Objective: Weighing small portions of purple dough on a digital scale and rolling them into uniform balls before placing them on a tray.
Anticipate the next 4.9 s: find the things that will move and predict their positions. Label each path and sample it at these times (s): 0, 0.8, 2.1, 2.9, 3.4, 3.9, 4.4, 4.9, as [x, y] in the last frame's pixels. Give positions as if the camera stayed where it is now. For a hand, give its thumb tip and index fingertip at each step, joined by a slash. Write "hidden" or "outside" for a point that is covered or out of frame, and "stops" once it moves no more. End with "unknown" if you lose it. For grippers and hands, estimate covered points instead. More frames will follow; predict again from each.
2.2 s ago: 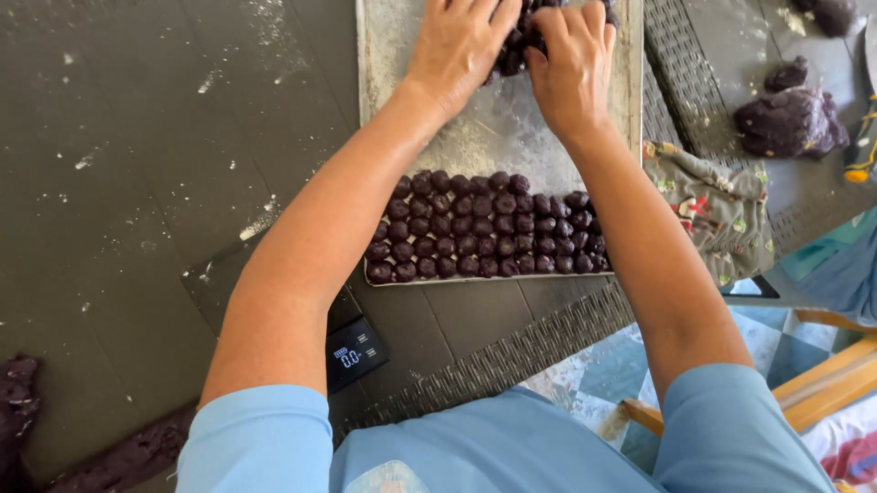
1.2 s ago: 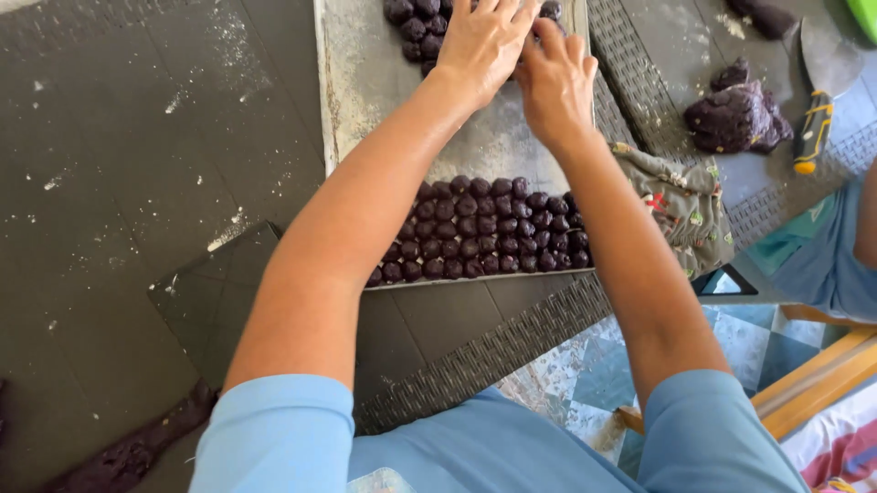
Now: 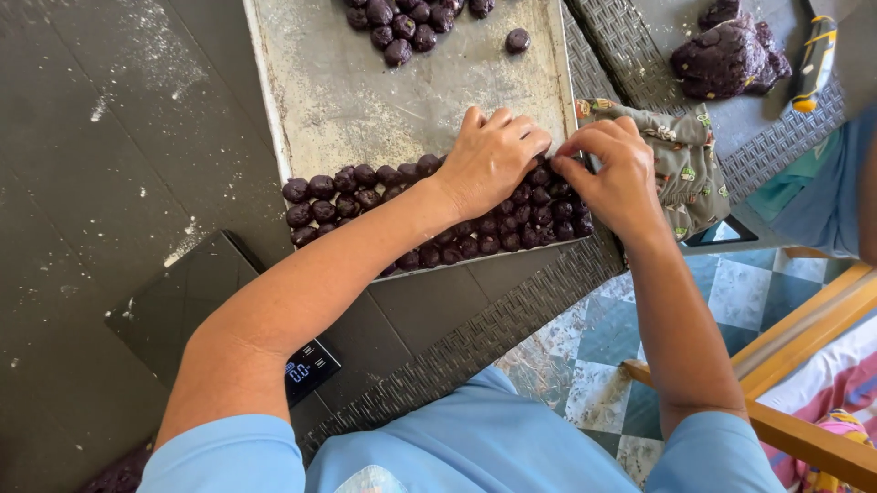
purple dough ball: [559, 163] [572, 94] hidden hidden hidden hidden hidden hidden
purple dough ball: hidden hidden hidden [281, 133] [284, 172] stops
purple dough ball: hidden hidden hidden [331, 121] [312, 165] stops
left hand: [533, 158]/[538, 149] outside unknown
right hand: [556, 162]/[563, 154] [575, 93]/[571, 78] outside [332, 129]/[318, 104] [334, 63]/[313, 61] outside [357, 153]/[352, 139] [362, 158]/[351, 145]

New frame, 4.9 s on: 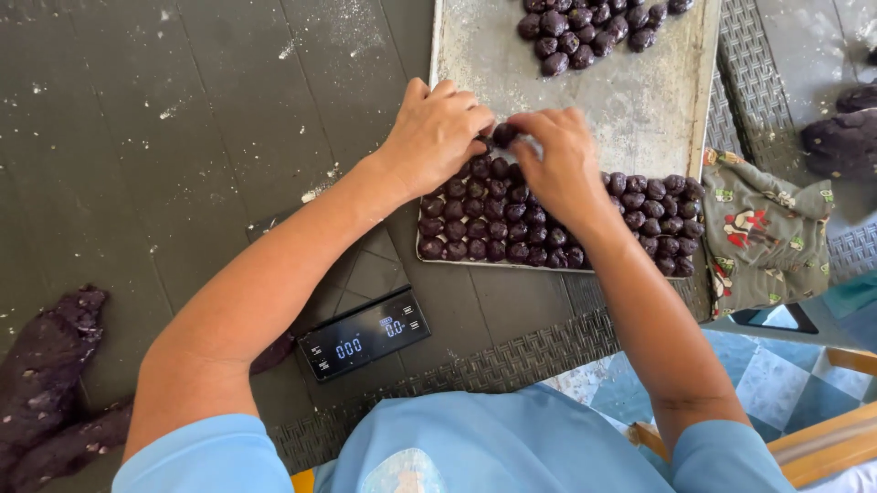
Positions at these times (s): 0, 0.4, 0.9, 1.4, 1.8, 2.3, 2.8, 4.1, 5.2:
purple dough ball: hidden hidden hidden [529, 104] [516, 134] [523, 151] hidden hidden [519, 150]
purple dough ball: hidden hidden hidden [527, 79] [532, 113] [538, 153] hidden hidden [539, 152]
purple dough ball: hidden hidden hidden [588, 68] [556, 134] [561, 146] hidden hidden [557, 148]
purple dough ball: hidden hidden hidden [608, 40] [572, 119] [571, 140] [590, 120] hidden hidden
left hand: [484, 150]/[479, 132] [491, 48]/[517, 37] [519, 15]/[535, 19] [536, 89]/[525, 77] [504, 115]/[511, 106] [519, 152]/[517, 145] [581, 135]/[581, 110] [577, 105]/[596, 117] [637, 151]/[648, 145]
right hand: [515, 146]/[507, 132] [560, 69]/[562, 35] [570, 55]/[563, 22] [587, 48]/[599, 44] [561, 126]/[572, 112] [553, 158]/[555, 143] [584, 135]/[591, 123] [627, 121]/[621, 123] [662, 171]/[674, 162]

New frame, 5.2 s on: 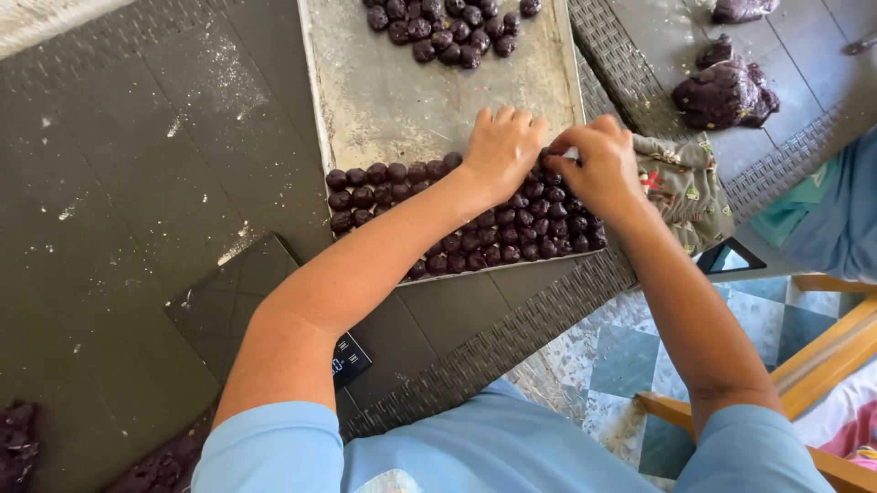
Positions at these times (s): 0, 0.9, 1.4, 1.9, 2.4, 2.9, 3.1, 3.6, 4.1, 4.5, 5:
purple dough ball: hidden [562, 69] [581, 148] [582, 149] [581, 146] [582, 148] [578, 150] hidden hidden hidden hidden
purple dough ball: hidden hidden hidden hidden hidden hidden hidden [526, 2] [549, 107] [565, 128] [560, 142]
purple dough ball: hidden hidden hidden hidden hidden hidden hidden hidden [575, 117] [583, 129] [578, 138]
left hand: [528, 145]/[534, 139] [461, 57]/[466, 59] [460, 83]/[467, 88] [552, 145]/[549, 155] [576, 131]/[573, 129] [547, 157]/[549, 141] [551, 159]/[559, 146] [497, 54]/[506, 32] [537, 106]/[548, 100] [555, 131]/[561, 113] [544, 149]/[543, 142]
right hand: [551, 159]/[558, 149] [569, 80]/[570, 69] [583, 142]/[573, 127] [593, 149]/[587, 125] [589, 146]/[593, 146] [583, 148]/[584, 135] [578, 150]/[580, 140] [568, 24]/outside [582, 116]/[581, 113] [585, 133]/[586, 112] [568, 140]/[559, 128]

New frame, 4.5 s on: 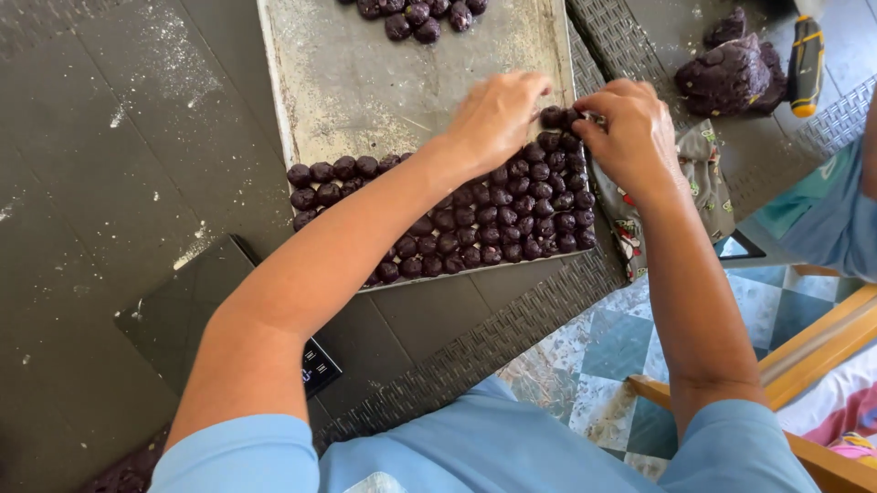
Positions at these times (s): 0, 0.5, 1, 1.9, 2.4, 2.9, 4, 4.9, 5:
purple dough ball: hidden hidden hidden [525, 129] [507, 130] [507, 130] hidden hidden hidden
purple dough ball: hidden hidden hidden hidden hidden hidden hidden [452, 0] [433, 15]
purple dough ball: hidden hidden hidden hidden hidden hidden hidden [489, 48] [476, 73]
left hand: [542, 121]/[549, 100] [530, 140]/[529, 133] [446, 32]/outside [499, 121]/[506, 116] unknown
right hand: [574, 124]/[576, 100] [554, 133]/[544, 119] [539, 33]/outside [520, 129]/[525, 118] [474, 2]/outside [500, 17]/[503, 5] [487, 130]/[494, 125] [488, 62]/[489, 41] [473, 81]/[473, 67]

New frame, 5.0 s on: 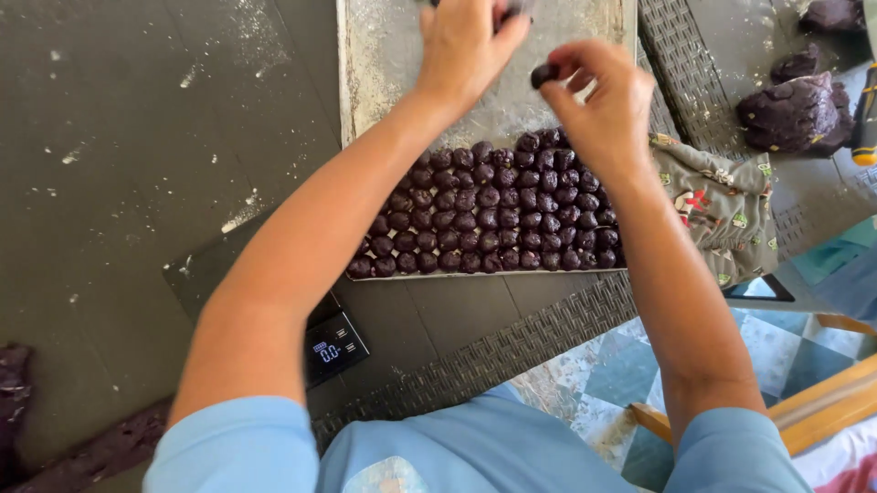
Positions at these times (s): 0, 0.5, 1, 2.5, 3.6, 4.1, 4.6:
purple dough ball: [510, 14] [484, 138] [484, 138] hidden hidden hidden hidden
purple dough ball: [544, 75] [509, 139] [509, 139] hidden hidden hidden hidden
purple dough ball: hidden [494, 36] [496, 28] [468, 131] hidden hidden hidden
purple dough ball: hidden hidden hidden hidden hidden outside [459, 33]
left hand: [523, 18]/[500, 42] [468, 96]/[494, 65] [473, 9]/[482, 10] outside [411, 131]/[405, 136] unknown
right hand: [544, 83]/[548, 68] [517, 88]/[508, 81] [505, 37]/[514, 33] outside [407, 135]/[407, 129] outside [446, 39]/[441, 19]

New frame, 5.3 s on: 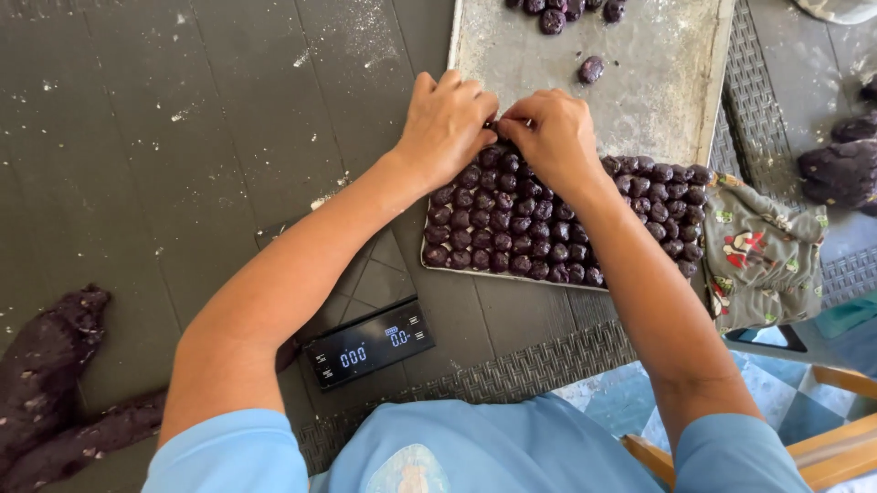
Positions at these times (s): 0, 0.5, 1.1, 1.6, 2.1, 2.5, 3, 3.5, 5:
purple dough ball: [499, 130] [488, 138] [511, 144] [511, 144] [511, 144] [511, 144] [511, 144] hidden hidden
purple dough ball: [488, 127] [471, 130] [491, 147] [491, 147] [491, 147] [491, 147] [491, 147] hidden hidden
purple dough ball: hidden hidden hidden [506, 40] [456, 116] [456, 116] hidden hidden hidden
purple dough ball: [591, 68] [591, 68] [591, 68] [558, 74] [475, 115] [475, 115] [475, 115] hidden hidden
purple dough ball: hidden hidden hidden hidden hidden hidden [539, 40] [484, 114] hidden
purple dough ball: hidden hidden hidden hidden hidden [569, 10] [590, 56] [505, 118] hidden
left hand: [496, 138]/[483, 118] [468, 131]/[471, 125] unknown
right hand: [501, 124]/[505, 124] [493, 141]/[493, 133] [574, 66]/[579, 35] [550, 84]/[568, 57] [542, 46]/[541, 22] [567, 19]/[578, 1] [592, 66]/[609, 48] [511, 123]/[513, 107] [558, 131]/[553, 97]

